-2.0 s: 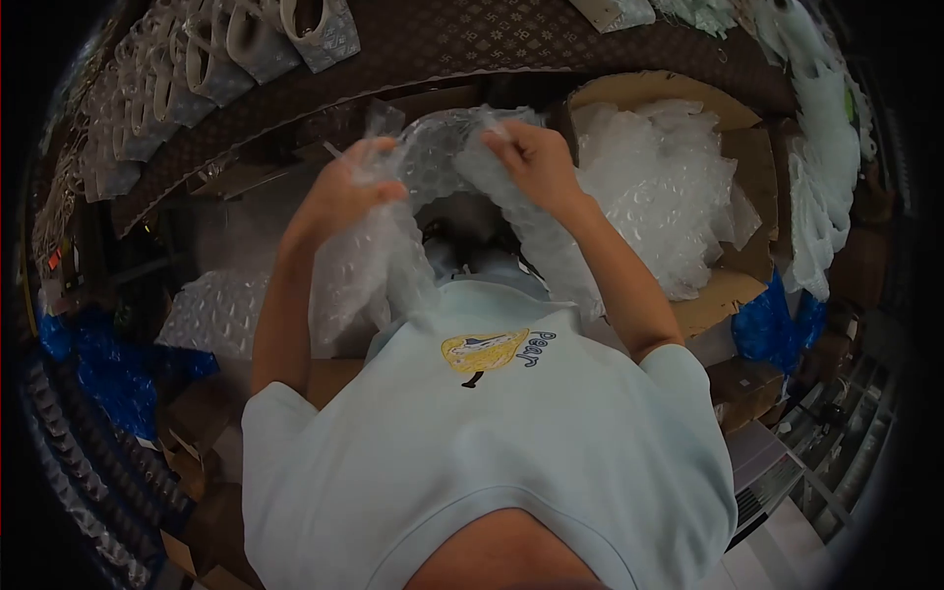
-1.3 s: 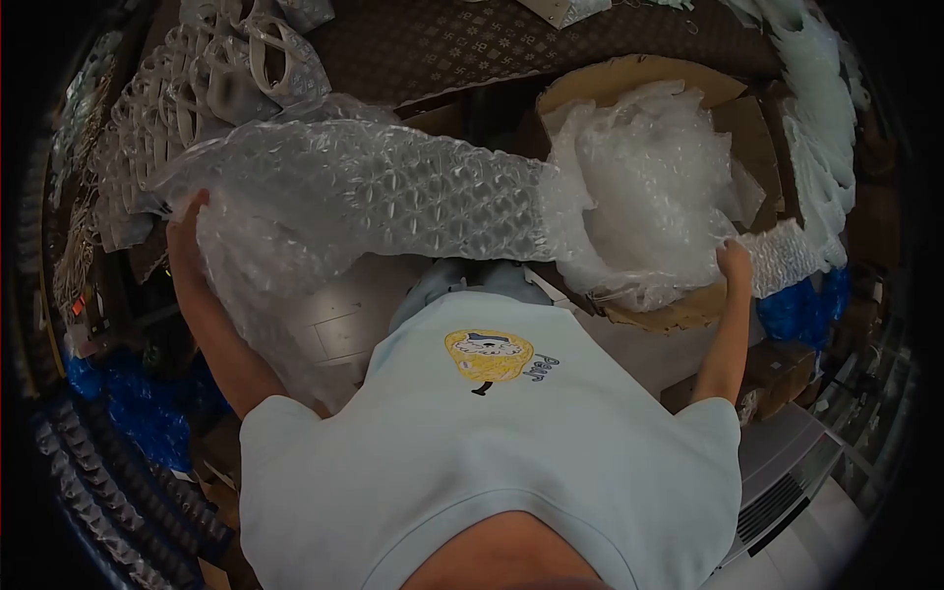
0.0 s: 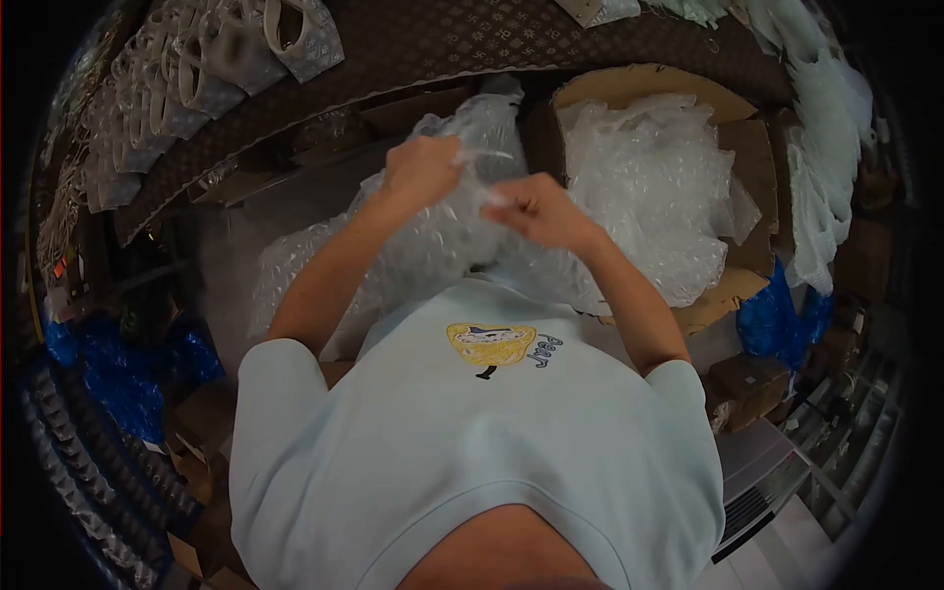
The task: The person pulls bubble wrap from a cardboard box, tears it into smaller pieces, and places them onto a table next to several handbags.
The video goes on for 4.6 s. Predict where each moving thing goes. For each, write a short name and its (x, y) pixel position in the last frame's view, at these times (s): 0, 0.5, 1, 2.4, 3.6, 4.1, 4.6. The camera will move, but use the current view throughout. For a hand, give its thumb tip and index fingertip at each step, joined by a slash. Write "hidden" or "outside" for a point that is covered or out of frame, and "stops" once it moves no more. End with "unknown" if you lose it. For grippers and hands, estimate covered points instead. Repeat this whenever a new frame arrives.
bunch of bubble wrap sheets: (391, 251) (262, 234) (392, 227) (222, 274) (399, 254) (303, 201) (300, 239)
long bubble wrap strip: (531, 258) (518, 196) (546, 223) (409, 159) (529, 230) (578, 180) (477, 210)
left hand: (462, 160)/(446, 158) (269, 183)/(255, 166) (447, 236)/(458, 207) (141, 228)/(142, 232) (476, 205)/(464, 196) (318, 200)/(310, 197) (243, 157)/(252, 157)
right hand: (493, 211)/(498, 209) (478, 106)/(479, 100) (451, 236)/(451, 195) (724, 233)/(730, 186) (501, 200)/(509, 199) (563, 85)/(567, 89) (540, 245)/(535, 237)

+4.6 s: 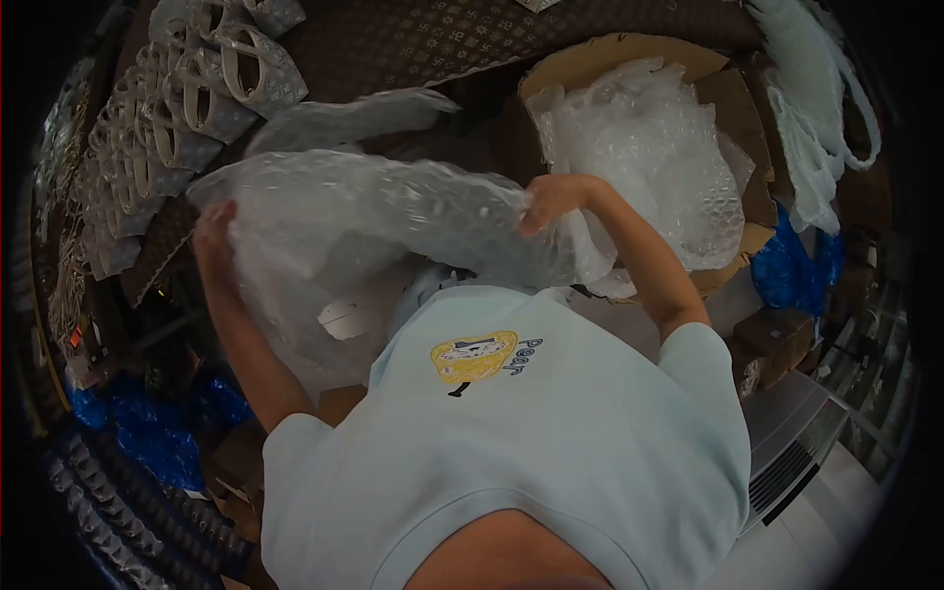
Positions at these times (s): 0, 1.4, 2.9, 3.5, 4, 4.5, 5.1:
bunch of bubble wrap sheets: (295, 273) (366, 233) (218, 326) (253, 312) (364, 282) (338, 247) (258, 292)
long bubble wrap strip: (457, 214) (584, 220) (376, 233) (387, 143) (491, 212) (522, 204) (454, 234)
left hand: (227, 206)/(235, 204) (327, 202)/(325, 212) (136, 306)/(138, 300) (244, 254)/(189, 226) (443, 212)/(426, 213) (361, 244)/(355, 238) (160, 267)/(176, 258)
right hand: (528, 237)/(523, 229) (600, 132)/(590, 143) (447, 188)/(442, 147) (482, 144)/(490, 142) (466, 212)/(477, 207) (482, 110)/(489, 113) (536, 227)/(532, 210)

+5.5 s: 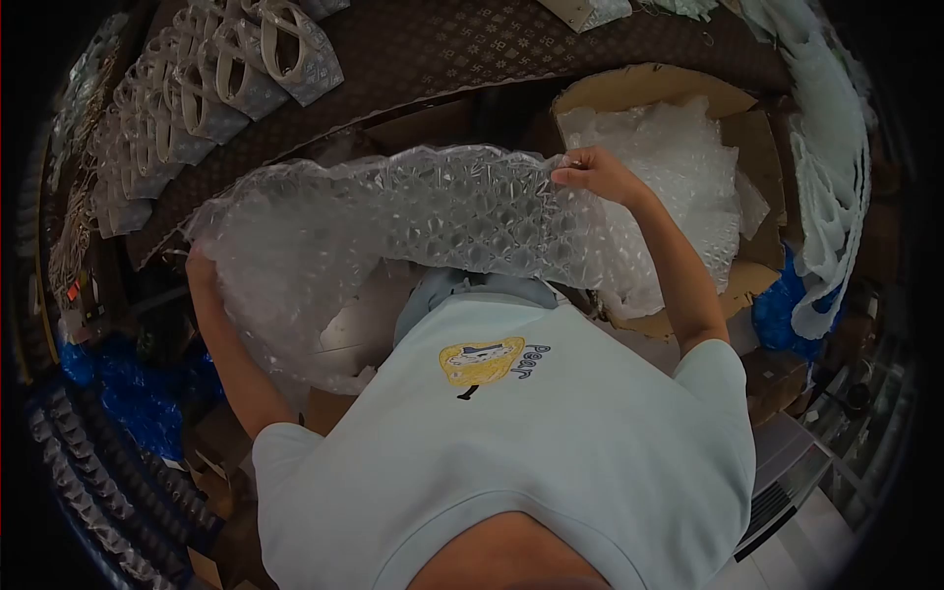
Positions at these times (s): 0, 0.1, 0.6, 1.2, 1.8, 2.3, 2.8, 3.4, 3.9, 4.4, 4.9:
bunch of bubble wrap sheets: (280, 280) (297, 291) (411, 277) (375, 260) (289, 270) (350, 273) (447, 276) (443, 242) (299, 256) (430, 269) (454, 275)
long bubble wrap strip: (479, 206) (481, 190) (529, 248) (584, 194) (482, 187) (492, 151) (591, 221) (617, 208) (505, 188) (533, 176) (558, 201)
left hand: (210, 238)/(208, 226) (238, 233)/(213, 197) (465, 229)/(458, 224) (404, 227)/(405, 190) (249, 220)/(252, 208) (348, 212)/(321, 133) (490, 217)/(477, 218) (470, 232)/(467, 226) (252, 200)/(251, 178) (507, 235)/(527, 175) (494, 222)/(485, 216)
right hand: (556, 178)/(563, 183) (553, 164)/(564, 166) (489, 220)/(499, 214) (456, 161)/(459, 157) (555, 205)/(547, 196) (548, 178)/(556, 174) (504, 226)/(526, 226) (442, 213)/(449, 195) (597, 194)/(594, 192) (532, 229)/(535, 219) (514, 254)/(527, 251)

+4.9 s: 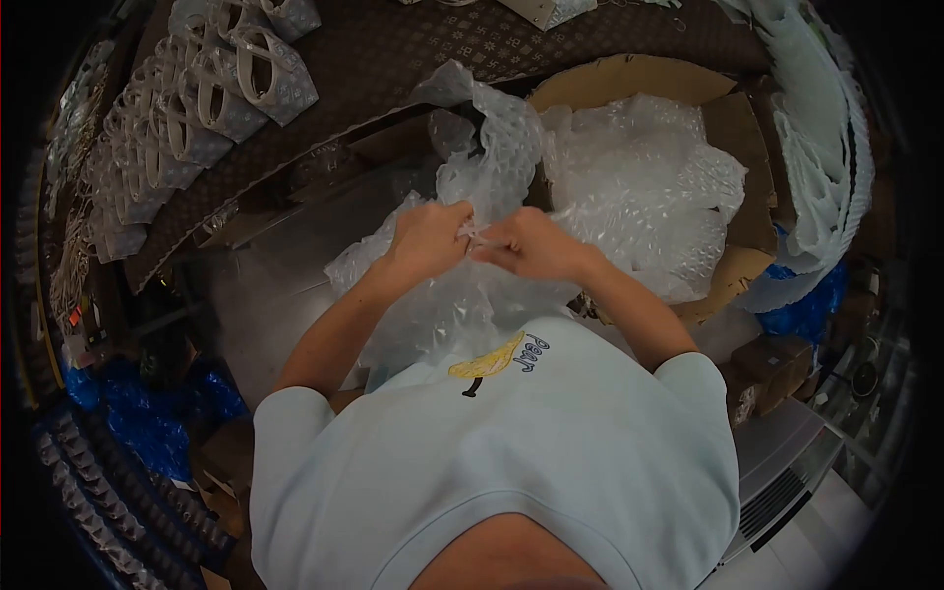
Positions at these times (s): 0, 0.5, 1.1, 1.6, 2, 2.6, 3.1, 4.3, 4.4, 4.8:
bunch of bubble wrap sheets: (428, 280) (394, 271) (288, 276) (354, 251) (444, 270) (401, 237) (442, 231) (347, 252) (354, 247) (410, 236)
long bubble wrap strip: (524, 199) (599, 193) (504, 158) (480, 145) (534, 197) (634, 185) (587, 192) (539, 145) (538, 124) (577, 164)
left hand: (463, 225)/(455, 220) (407, 238)/(410, 205) (246, 249)/(245, 217) (404, 252)/(413, 163) (474, 213)/(462, 216) (405, 233)/(398, 195) (428, 225)/(436, 196) (394, 262)/(389, 207) (395, 258)/(397, 214) (415, 229)/(415, 216)
right hand: (480, 255)/(494, 251) (452, 182)/(453, 175) (604, 162)/(601, 165) (524, 169)/(524, 163) (491, 222)/(503, 219) (535, 139)/(535, 133) (407, 226)/(396, 200) (404, 238)/(403, 235) (408, 242)/(410, 236) (431, 259)/(443, 260)

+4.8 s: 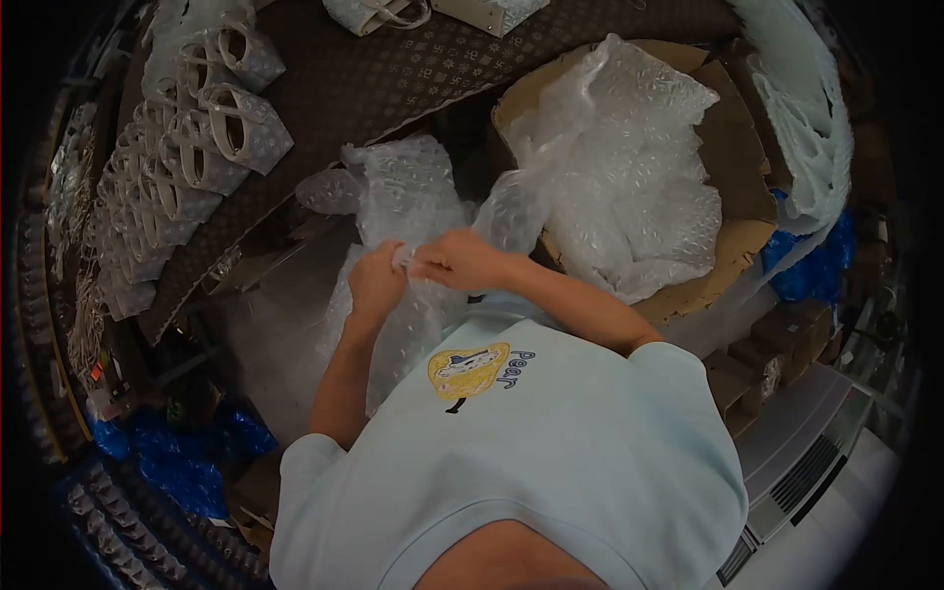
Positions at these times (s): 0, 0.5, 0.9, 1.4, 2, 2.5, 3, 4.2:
bunch of bubble wrap sheets: (395, 265) (364, 278) (353, 275) (283, 321) (329, 293) (366, 299) (388, 303) (392, 418)
long bubble wrap strip: (546, 170) (571, 166) (518, 156) (452, 173) (460, 164) (503, 221) (535, 249) (571, 169)
left hand: (399, 258)/(397, 245) (359, 284)/(347, 271) (297, 273)/(303, 266) (201, 289)/(202, 277) (324, 289)/(319, 227) (386, 278)/(405, 190) (437, 258)/(439, 255) (364, 450)/(366, 450)
right hand: (411, 288)/(425, 287) (413, 194)/(411, 193) (418, 230)/(379, 185) (539, 152)/(541, 158) (504, 149)/(501, 154) (495, 209)/(491, 215) (488, 220)/(488, 219) (453, 211)/(440, 182)

